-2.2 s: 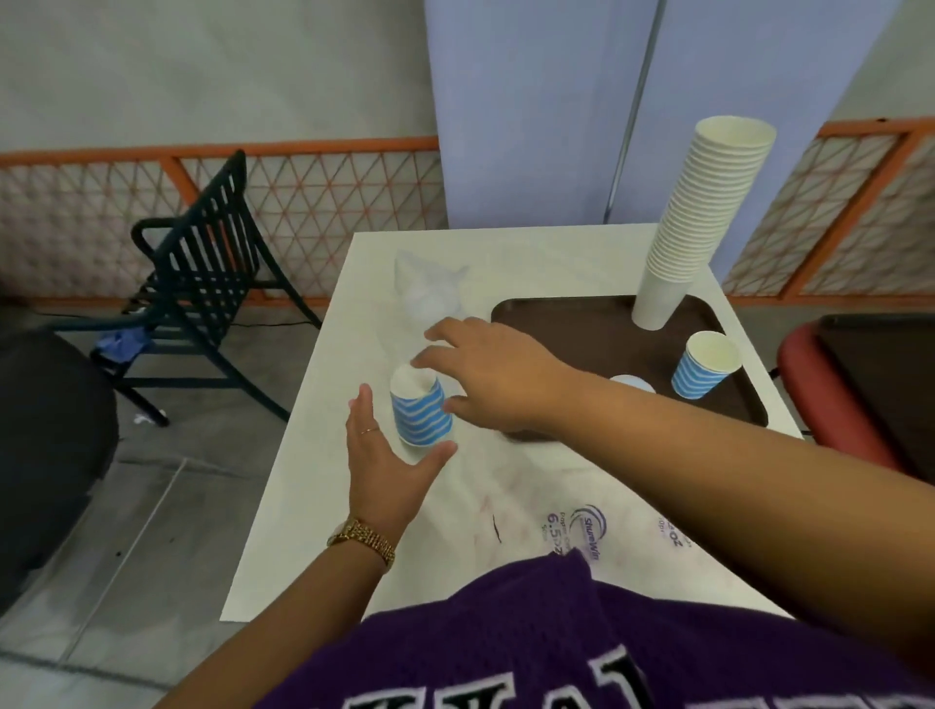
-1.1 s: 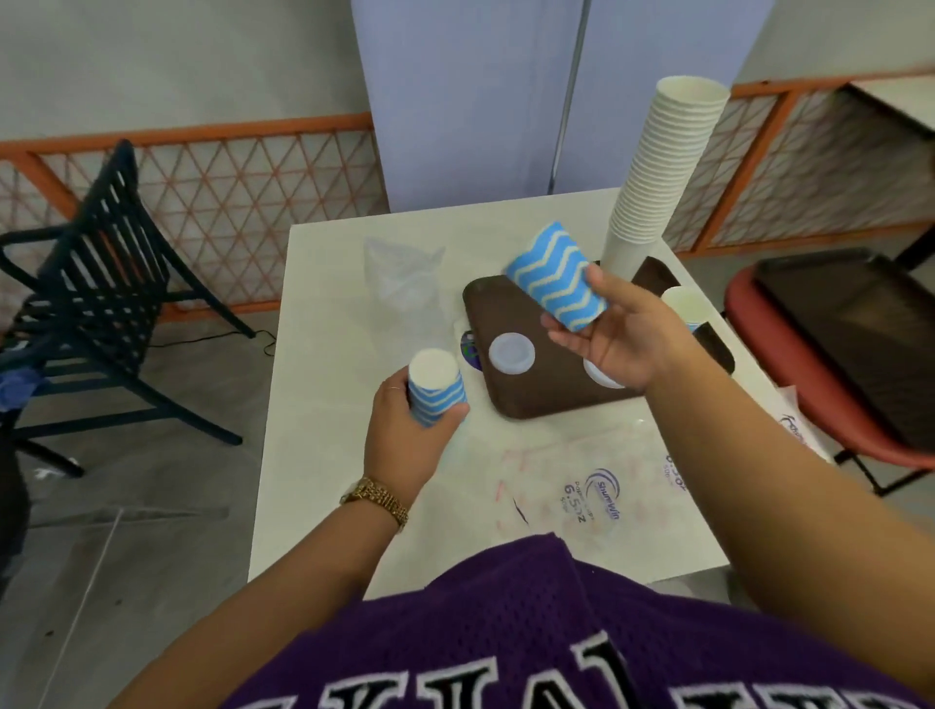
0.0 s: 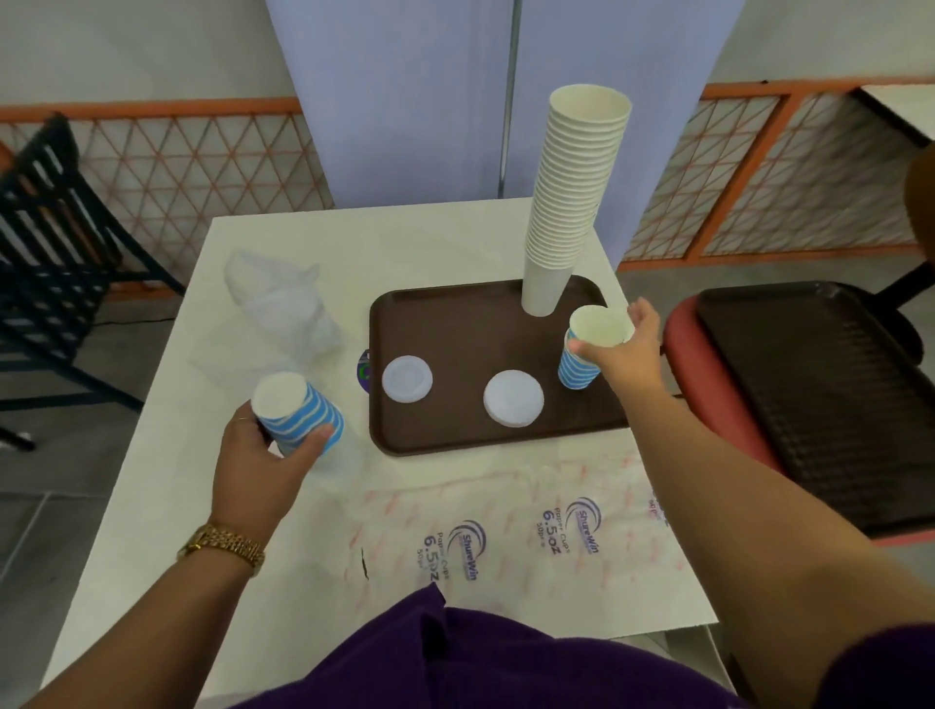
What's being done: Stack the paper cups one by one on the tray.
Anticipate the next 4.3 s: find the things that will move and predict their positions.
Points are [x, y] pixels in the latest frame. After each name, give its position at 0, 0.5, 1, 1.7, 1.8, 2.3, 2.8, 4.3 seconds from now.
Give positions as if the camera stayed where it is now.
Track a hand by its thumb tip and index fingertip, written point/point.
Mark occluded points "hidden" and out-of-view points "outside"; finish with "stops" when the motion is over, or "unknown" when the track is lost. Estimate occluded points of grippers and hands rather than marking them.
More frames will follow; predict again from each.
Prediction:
blue zigzag paper cup: [295, 411] [295, 411] [306, 412] [374, 314] [413, 307] [527, 343] [600, 308] [541, 361]
blue zigzag paper cup: hidden hidden hidden [301, 411] [301, 411] [301, 411] [301, 411] [273, 422]
left hand: [331, 430]/[301, 399] [334, 426]/[297, 397] [315, 450]/[253, 387] [330, 440]/[301, 394] [330, 437]/[299, 390] [333, 433]/[301, 395] [335, 433]/[304, 394] [324, 453]/[274, 392]
right hand: [567, 342]/[634, 305] [418, 350]/[425, 325] [271, 440]/[268, 361] [347, 306]/[368, 294] [413, 303]/[407, 309] [509, 341]/[507, 328] [557, 320]/[617, 300] [276, 444]/[278, 373]

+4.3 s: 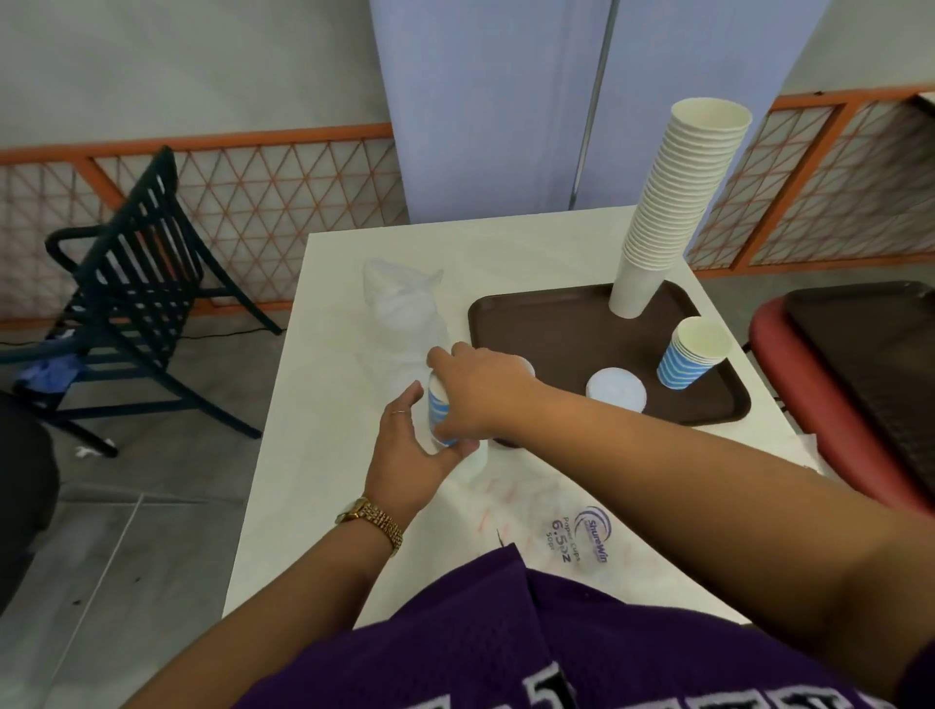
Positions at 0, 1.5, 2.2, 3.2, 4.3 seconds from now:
blue zigzag paper cup: [441, 405] [733, 292] [711, 336] stops
blue zigzag paper cup: hidden [455, 405] [455, 405] [447, 404] [607, 319]
left hand: [476, 437]/[421, 382] [484, 415]/[454, 381] [480, 418]/[445, 383] [474, 441]/[420, 379] [488, 413]/[455, 381]
right hand: [441, 426]/[435, 363] [694, 300]/[718, 284] [678, 338]/[725, 307] [443, 415]/[439, 352] [622, 336]/[587, 331]

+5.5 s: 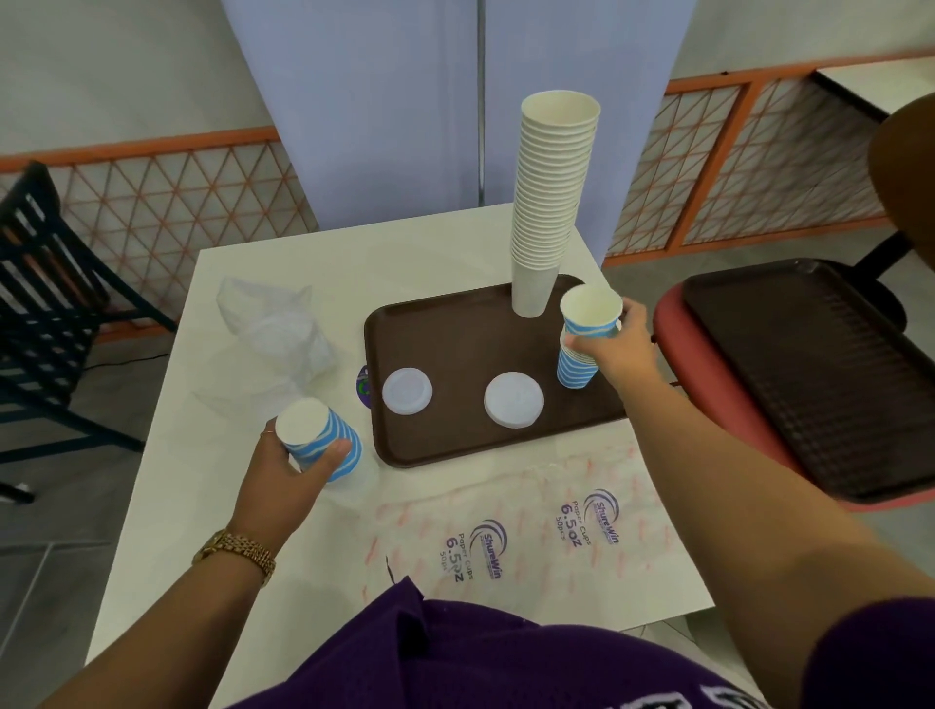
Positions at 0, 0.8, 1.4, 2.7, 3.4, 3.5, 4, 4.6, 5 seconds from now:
blue zigzag paper cup: [589, 320] [576, 342] [576, 342] hidden hidden hidden hidden hidden hidden
blue zigzag paper cup: [317, 437] [317, 437] [301, 436] [589, 300] [582, 336] stops
blue zigzag paper cup: hidden hidden hidden [324, 441] [324, 441] [324, 441] [324, 428] [324, 413] [325, 405]
left hand: [345, 440]/[306, 408] [348, 448]/[313, 415] [334, 472]/[290, 413] [353, 455]/[323, 418] [353, 455]/[317, 420] [353, 456]/[318, 419] [337, 485]/[298, 435] [337, 489]/[293, 431] [351, 476]/[314, 426]
right hand: [561, 333]/[612, 302] [331, 408]/[344, 371] [286, 456]/[287, 388] [568, 295]/[582, 282] [570, 332]/[630, 293] [540, 342]/[568, 299] [326, 478]/[282, 442] [323, 441]/[286, 419] [347, 380]/[333, 360]

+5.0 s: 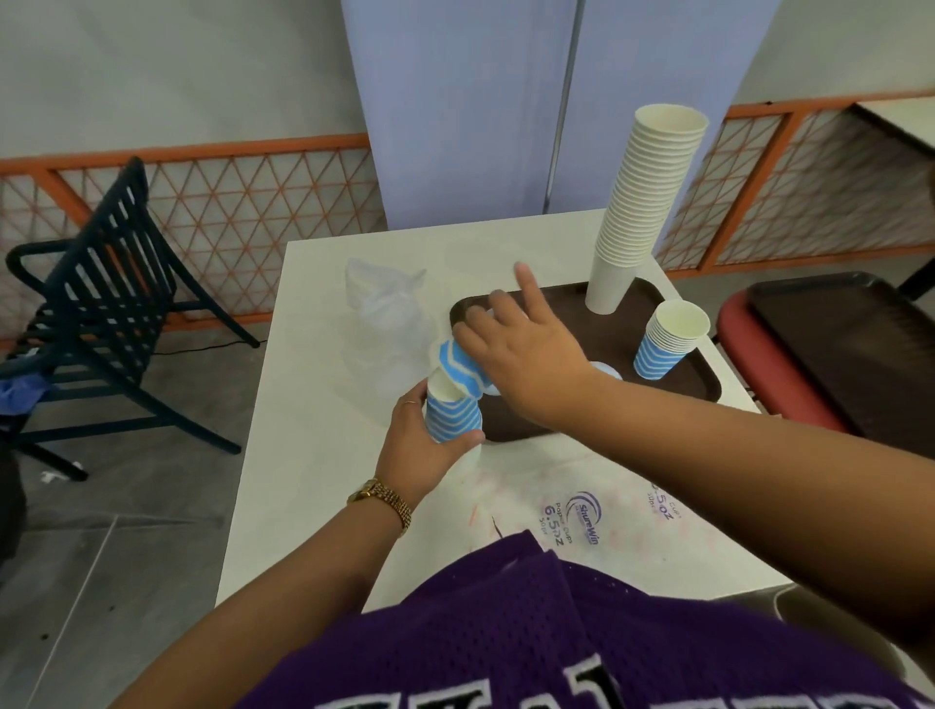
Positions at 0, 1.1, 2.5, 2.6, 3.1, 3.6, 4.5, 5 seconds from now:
blue zigzag paper cup: [466, 367] [682, 321] [682, 321] [682, 321] [682, 321] [682, 321] hidden hidden
blue zigzag paper cup: [453, 411] [453, 411] [448, 397] [450, 377] [542, 315] [648, 318] [684, 318] [684, 318]
left hand: [479, 435]/[445, 389] [480, 422]/[441, 391] [446, 445]/[396, 397] [451, 441]/[401, 394] [480, 430]/[452, 393] [481, 420]/[445, 389] [475, 415]/[439, 387] [467, 422]/[425, 379]
right hand: [501, 341]/[479, 326] [663, 312]/[735, 275] [438, 393]/[426, 344] [441, 377]/[434, 328] [574, 308]/[538, 327] [642, 312]/[629, 300] [644, 303]/[703, 261] [466, 393]/[441, 324]

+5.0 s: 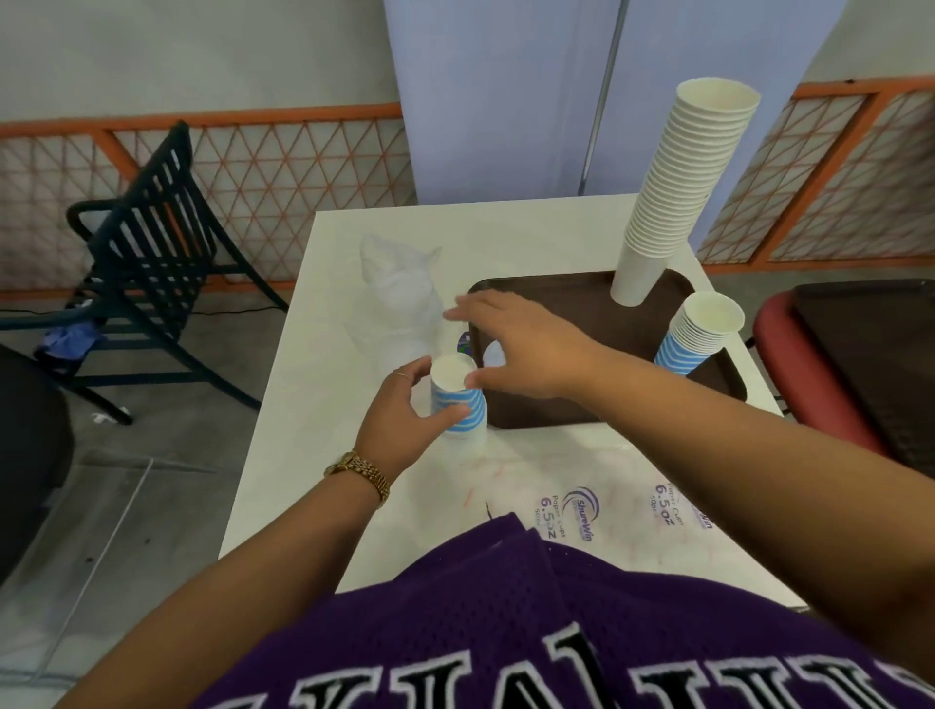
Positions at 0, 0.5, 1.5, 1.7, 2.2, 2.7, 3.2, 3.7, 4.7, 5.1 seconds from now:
blue zigzag paper cup: [457, 390] [446, 399] [554, 312] [606, 330] [749, 263] [715, 313] stops
blue zigzag paper cup: hidden hidden [455, 398] [455, 398] [455, 398] [455, 398] [455, 398] [447, 403] [523, 296] [577, 319]
left hand: [465, 406]/[429, 359] [427, 424]/[391, 371] [476, 418]/[450, 372] [478, 411]/[451, 373] [473, 412]/[445, 372] [471, 414]/[440, 375] [463, 428]/[413, 373] [438, 434]/[399, 376] [471, 421]/[435, 361] [476, 410]/[450, 374]
right hand: [463, 377]/[445, 304] [426, 408]/[416, 337] [582, 327]/[538, 335] [593, 353]/[562, 336] [698, 289]/[756, 256] [701, 323]/[755, 290] [502, 366]/[503, 330] [435, 409]/[432, 349] [554, 303]/[541, 292] [586, 356]/[550, 331]

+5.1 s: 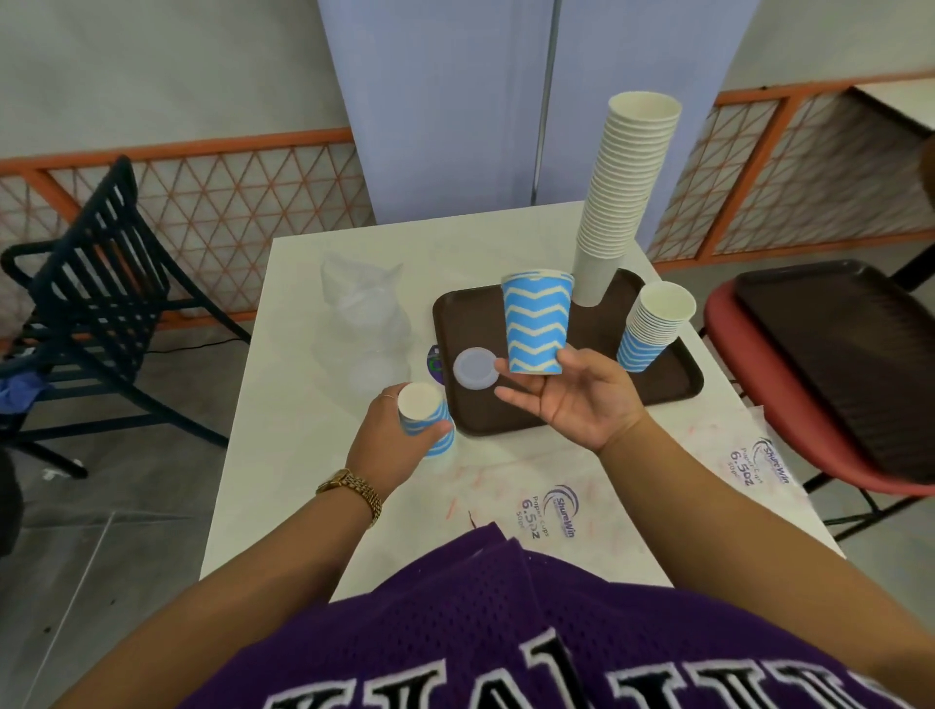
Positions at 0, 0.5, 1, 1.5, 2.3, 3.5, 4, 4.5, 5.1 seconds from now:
blue zigzag paper cup: [536, 322] [652, 274] [672, 286] [667, 301] [667, 301] [667, 301] hidden hidden hidden
blue zigzag paper cup: [425, 417] [425, 417] [425, 417] [425, 417] [417, 416] [529, 322] [643, 264] [679, 285] [670, 300]
left hand: [449, 419]/[420, 387] [445, 420]/[419, 388] [443, 423]/[415, 389] [444, 424]/[416, 390] [418, 447]/[380, 389] [442, 423]/[416, 389] [442, 424]/[414, 392] [441, 424]/[410, 391] [444, 447]/[403, 398]
right hand: [547, 355]/[513, 335] [616, 299]/[645, 262] [644, 294]/[704, 263] [564, 319]/[569, 302] [404, 424]/[397, 361] [546, 346]/[501, 338] [610, 279]/[637, 253] [644, 293]/[701, 257] [474, 374]/[477, 348]

